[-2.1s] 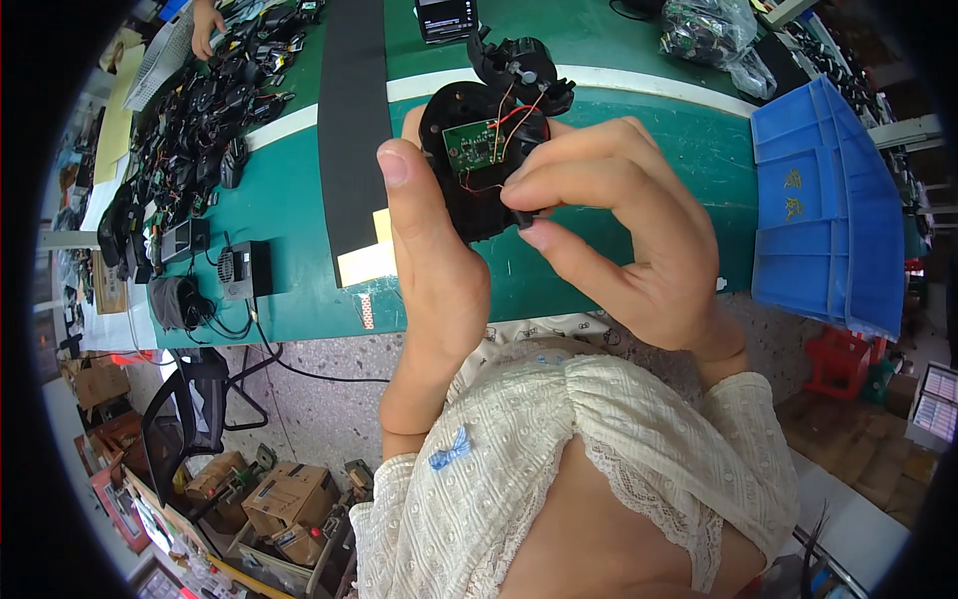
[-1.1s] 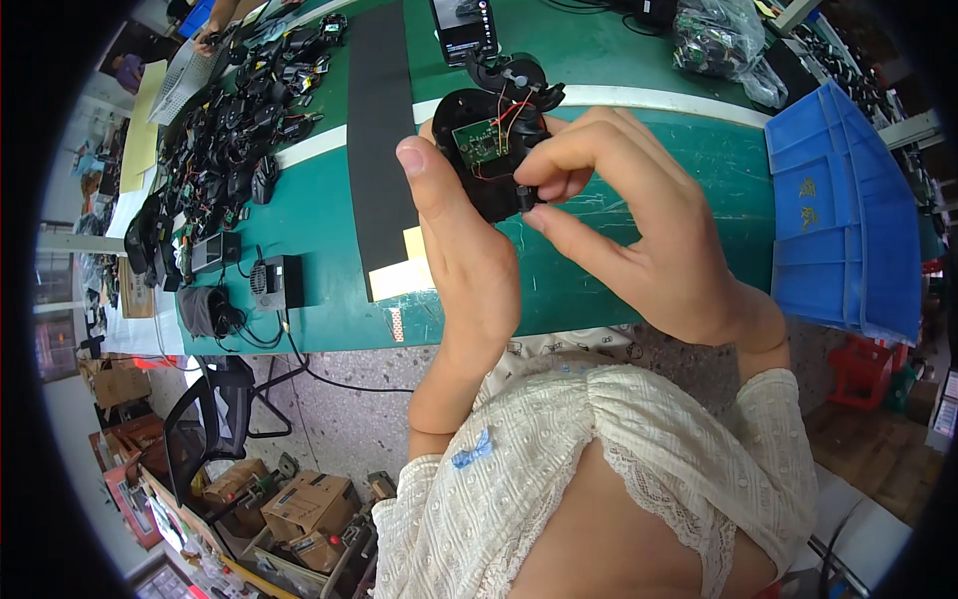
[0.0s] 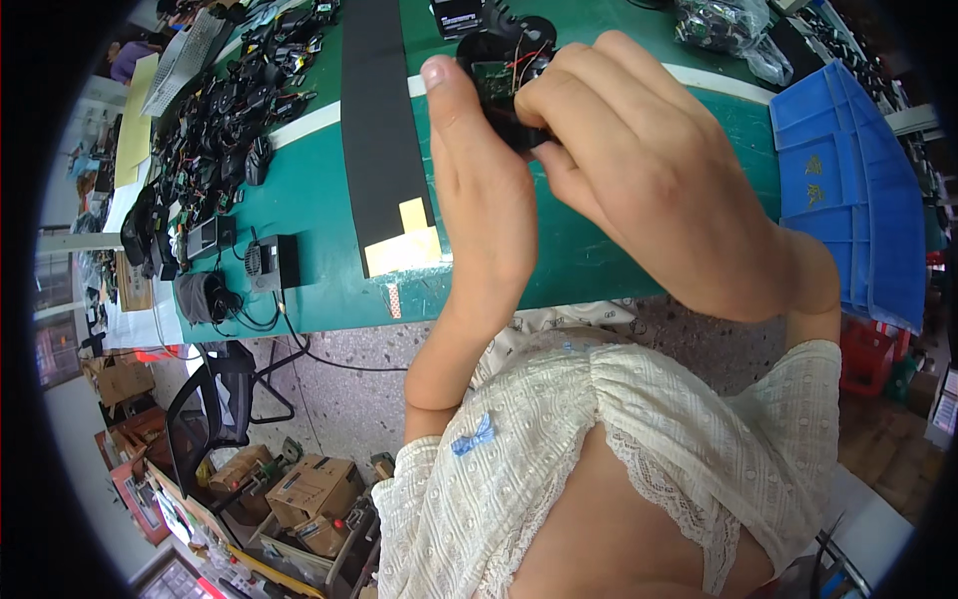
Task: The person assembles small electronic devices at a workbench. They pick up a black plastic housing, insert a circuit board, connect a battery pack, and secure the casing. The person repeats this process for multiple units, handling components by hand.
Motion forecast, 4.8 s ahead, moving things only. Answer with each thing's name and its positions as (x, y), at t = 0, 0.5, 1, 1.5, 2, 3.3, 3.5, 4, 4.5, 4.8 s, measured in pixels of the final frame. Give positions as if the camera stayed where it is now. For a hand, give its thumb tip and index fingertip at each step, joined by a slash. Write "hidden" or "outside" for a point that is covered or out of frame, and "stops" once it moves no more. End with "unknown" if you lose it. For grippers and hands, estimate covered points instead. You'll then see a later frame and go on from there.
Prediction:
black plastic housing with circuit board: (498, 87) (490, 94) (521, 107) (529, 156) (513, 173) (520, 187) (536, 203) (492, 167) (479, 186) (478, 186)
black plastic cover: (521, 33) (530, 76) (539, 124) (548, 175) hidden hidden hidden (505, 126) (538, 108) (533, 99)
left hand: (423, 66)/(504, 76) (413, 68)/(479, 42) (440, 113)/(487, 68) (488, 177)/(425, 112) (539, 188)/(510, 125) (538, 183)/(525, 135) (556, 200)/(543, 152) (517, 208)/(514, 177) (482, 215)/(480, 210) (464, 222)/(461, 193)
right hand: (567, 154)/(545, 120) (553, 141)/(536, 101) (578, 119)/(558, 75) (569, 154)/(561, 118) (553, 178)/(548, 133) (554, 193)/(545, 94) (565, 201)/(568, 111) (509, 218)/(501, 97) (562, 171)/(526, 63) (555, 143)/(524, 52)

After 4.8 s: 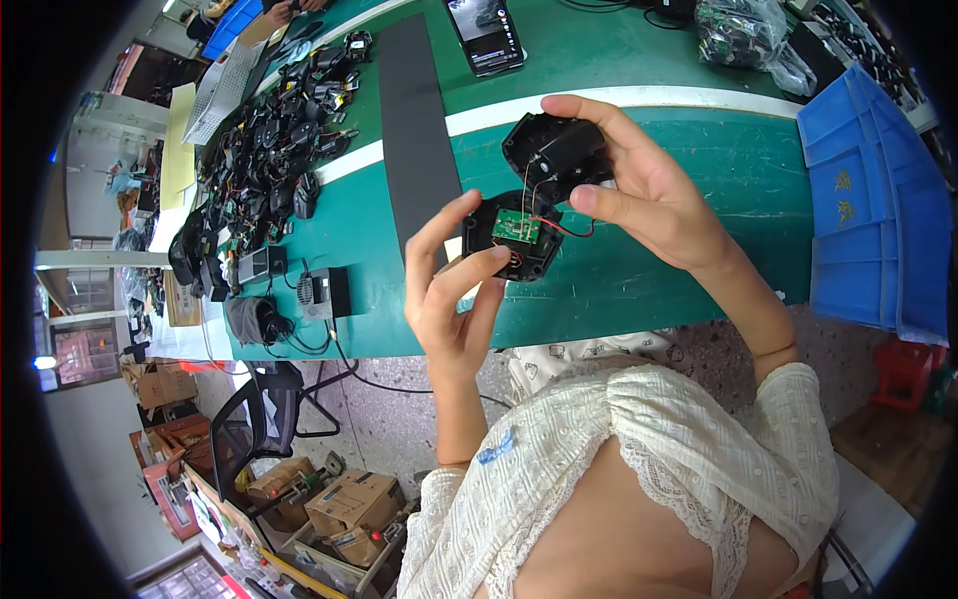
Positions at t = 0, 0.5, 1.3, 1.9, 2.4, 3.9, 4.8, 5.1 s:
black plastic housing with circuit board: (513, 235) (507, 220) (532, 236) (484, 192) (473, 229) (481, 239) (501, 252) (516, 258)
black plastic cover: (557, 154) (545, 145) (510, 193) (457, 274) (443, 325) (528, 335) (557, 345) (567, 346)
small battery with yellow tape: (610, 198) (597, 217) hidden hidden (556, 175) (518, 229) (532, 214) (545, 222)
left hand: (502, 266)/(497, 244) (488, 269)/(458, 167) (536, 238)/(507, 179) (495, 210)/(443, 168) (516, 291)/(423, 194) (554, 251)/(434, 190) (567, 247)/(441, 198) (578, 251)/(464, 202)
right hand: (578, 198)/(546, 106) (562, 186)/(540, 97) (544, 179)/(517, 124) (536, 300)/(496, 268) (553, 204)/(531, 151) (539, 249)/(537, 218) (547, 242)/(551, 214) (563, 246)/(565, 224)

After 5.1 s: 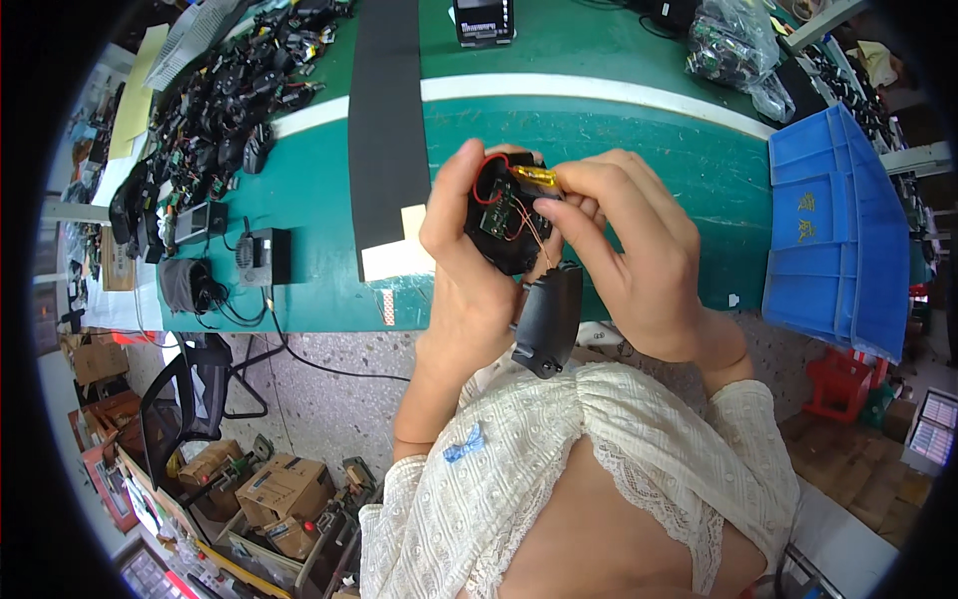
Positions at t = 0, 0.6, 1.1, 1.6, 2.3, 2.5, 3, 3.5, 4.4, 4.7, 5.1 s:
black plastic housing with circuit board: (504, 214) (539, 201) (548, 199) (546, 207) (503, 211) (509, 203) (572, 255) (578, 214) stops
black plastic cover: (548, 317) (544, 303) (540, 312) (527, 320) (531, 283) (535, 252) (544, 289) (567, 264) stops
small battery with yellow tape: (537, 181) (533, 182) (532, 182) (530, 195) (548, 180) (552, 179) (622, 209) (630, 193) stops
left hand: (563, 219)/(467, 138) (549, 222)/(476, 159) (549, 217)/(464, 163) (548, 224)/(471, 165) (549, 220)/(483, 164) (536, 218)/(497, 174) (576, 281)/(566, 221) (531, 212)/(548, 192) (399, 236)/(388, 208) (396, 236)/(387, 212) (389, 228)/(384, 219)
right hand: (552, 210)/(562, 184) (548, 217)/(563, 185) (542, 207)/(563, 179) (545, 228)/(562, 204) (554, 195)/(563, 184) (554, 189)/(564, 184) (633, 202)/(626, 195) (643, 189)/(637, 183) unknown

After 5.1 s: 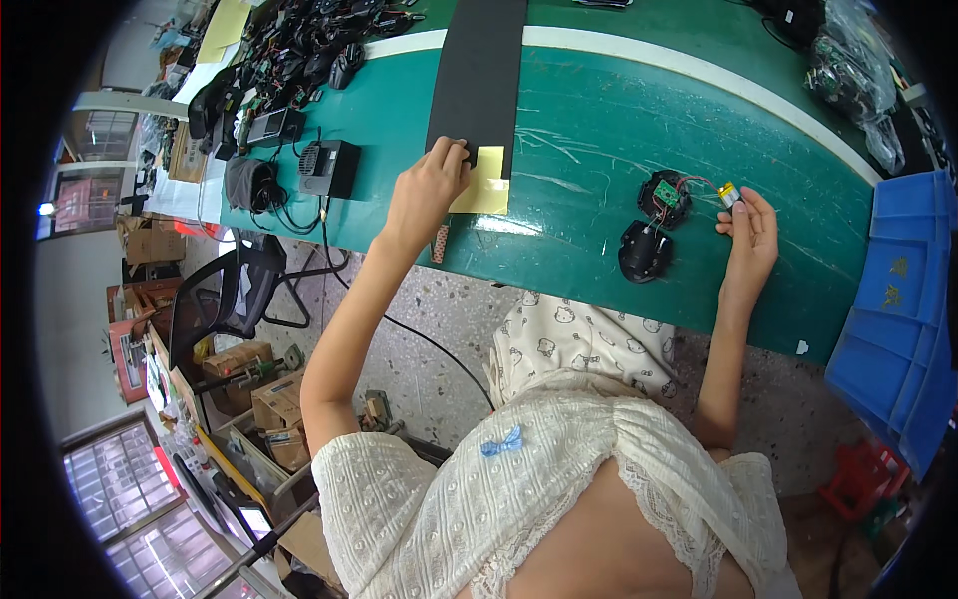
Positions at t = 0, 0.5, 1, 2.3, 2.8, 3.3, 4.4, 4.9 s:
small battery with yellow tape: (730, 196) (721, 187) (721, 187) (721, 187) (717, 193) (713, 180) (711, 189) (712, 191)
small black foam pad: hidden (459, 155) (419, 121) (734, 300) (728, 239) (722, 192) stops
left hand: (465, 166)/(463, 155) (458, 157)/(450, 155) (423, 117)/(418, 112) (690, 198)/(700, 177) (704, 204)/(704, 184) (710, 198)/(710, 173) (705, 207)/(724, 172) (704, 209)/(728, 177)
right hand: (741, 203)/(741, 188) (627, 211)/(620, 171) (493, 228)/(485, 201) (726, 299)/(734, 285) (730, 228)/(731, 224) (724, 200)/(725, 192) (726, 198)/(727, 197) (725, 198)/(727, 200)

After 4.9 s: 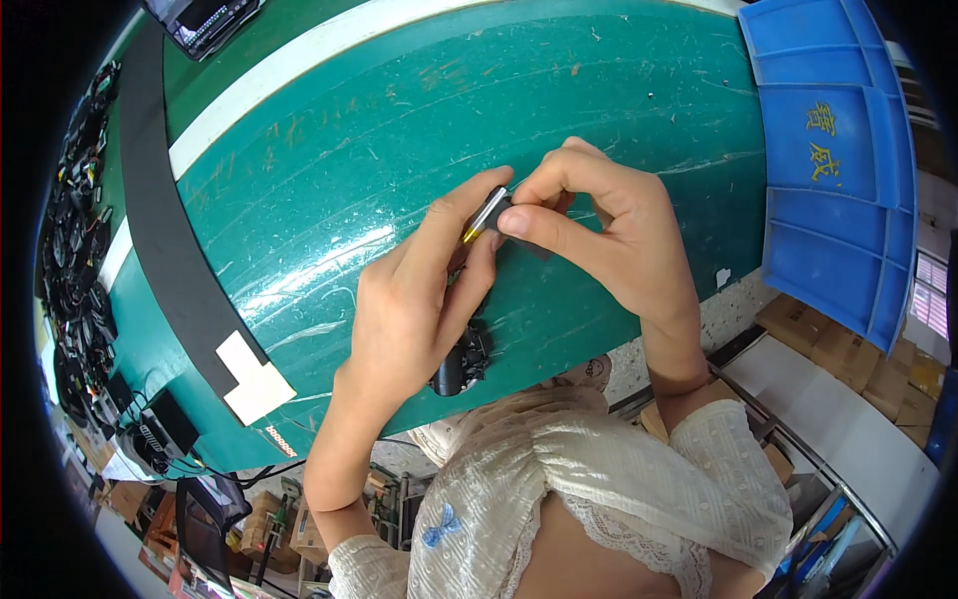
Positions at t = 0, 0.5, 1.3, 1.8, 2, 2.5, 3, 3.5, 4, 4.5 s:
small battery with yellow tape: (485, 214) (487, 215) (483, 221) (485, 221) (476, 204) (470, 185) (473, 183) (467, 185) (463, 183) (463, 175)
small black foam pad: (501, 213) (502, 208) (500, 206) (497, 193) (495, 187) (483, 185) (475, 177) (467, 179) (463, 177) (462, 165)
left hand: (490, 243)/(498, 176) (490, 241)/(498, 173) (485, 236)/(490, 179) (485, 235)/(493, 183) (486, 216)/(488, 159) (474, 206)/(471, 158) (461, 195)/(468, 145) (459, 193)/(459, 144) (449, 189)/(456, 146) (444, 183)/(459, 145)
right hand: (509, 223)/(516, 214) (505, 220)/(515, 213) (500, 225)/(510, 205) (500, 222)/(510, 203) (497, 213)/(502, 190) (506, 191)/(496, 184) (502, 182)/(495, 172) (503, 187)/(501, 185) (500, 185)/(504, 181) (493, 169)/(496, 164)

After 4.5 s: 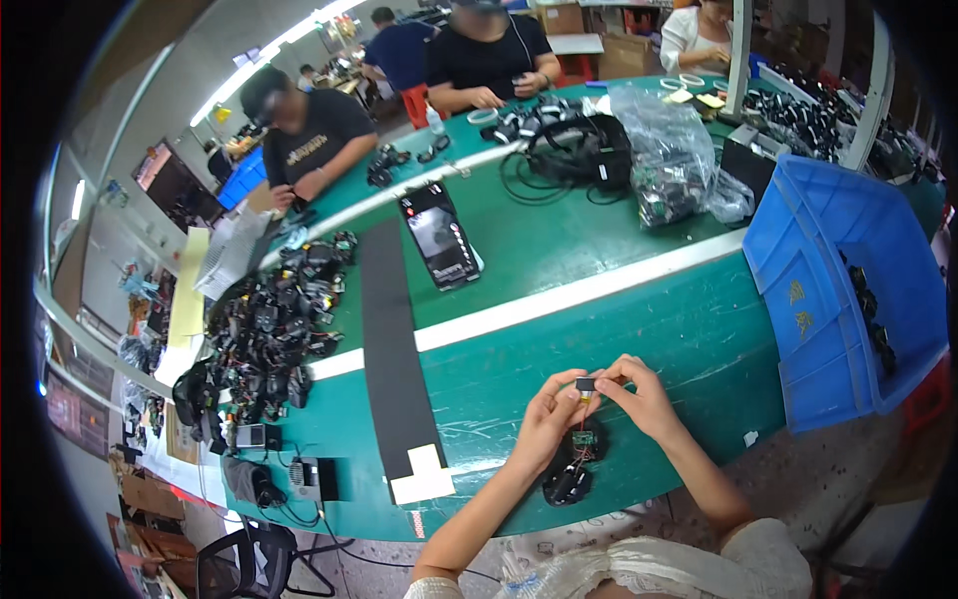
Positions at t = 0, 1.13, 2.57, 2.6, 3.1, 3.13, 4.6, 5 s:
small battery with yellow tape: (585, 388) (588, 389) (572, 370) (572, 369) (577, 377) stops
left hand: (576, 390)/(585, 374) (581, 385)/(590, 383) (569, 372)/(569, 368) (569, 373)/(569, 370) (572, 373)/(578, 373) (572, 372)/(578, 373) (566, 380)/(576, 367) (560, 368)/(583, 354)
right hand: (600, 385)/(601, 384) (596, 388)/(596, 390) (591, 373)/(589, 368) (591, 373)/(589, 369) (597, 370)/(597, 372) (598, 370)/(597, 371) (591, 371)/(593, 375) (583, 379)/(584, 378)

